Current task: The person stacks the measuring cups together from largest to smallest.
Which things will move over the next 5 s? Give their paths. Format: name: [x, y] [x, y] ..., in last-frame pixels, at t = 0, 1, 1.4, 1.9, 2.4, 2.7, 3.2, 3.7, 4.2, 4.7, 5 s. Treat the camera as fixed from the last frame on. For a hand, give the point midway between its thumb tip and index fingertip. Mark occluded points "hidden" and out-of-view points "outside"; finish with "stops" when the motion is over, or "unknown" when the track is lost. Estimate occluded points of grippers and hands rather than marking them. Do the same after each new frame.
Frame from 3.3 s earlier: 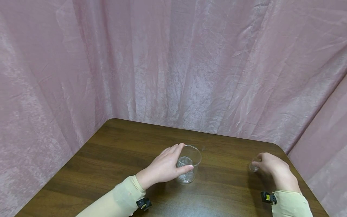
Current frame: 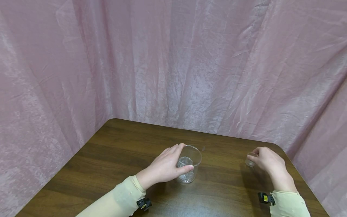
small clear measuring cup: [251, 160] [246, 157] [244, 155] [242, 154] [238, 153] [236, 152] [231, 151] [222, 152] [216, 150] [211, 148] [208, 147]
right hand: [248, 156] [243, 152] [241, 152] [239, 151] [235, 151] [233, 150] [227, 150] [220, 149] [212, 147] [208, 145] [205, 144]

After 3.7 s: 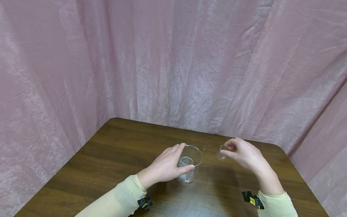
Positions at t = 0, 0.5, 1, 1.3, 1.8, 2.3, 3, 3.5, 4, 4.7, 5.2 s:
small clear measuring cup: [223, 152] [217, 150] [212, 148] [209, 147] [203, 145] [198, 144] [193, 146] [191, 148] [189, 149] [189, 151] [188, 154]
right hand: [221, 149] [213, 147] [210, 145] [206, 144] [200, 142] [196, 141] [191, 143] [188, 144] [186, 146] [186, 148] [185, 152]

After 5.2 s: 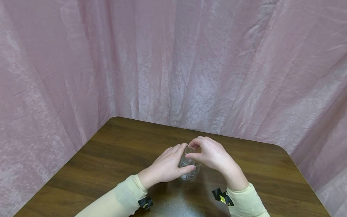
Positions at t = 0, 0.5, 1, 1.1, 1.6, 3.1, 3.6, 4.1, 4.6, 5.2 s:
small clear measuring cup: [190, 154] [190, 156] [189, 157] [189, 157] [189, 160] [188, 162] stops
right hand: [186, 152] [186, 155] [186, 156] [186, 157] [186, 160] stops

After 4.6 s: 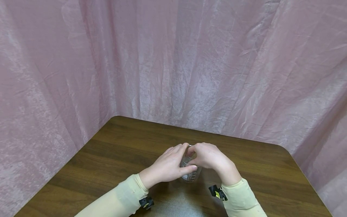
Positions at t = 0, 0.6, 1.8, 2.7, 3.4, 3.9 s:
small clear measuring cup: [189, 163] [189, 163] [190, 165] [190, 171] stops
right hand: [186, 163] [186, 163] [189, 159] [191, 156] [195, 155] unknown

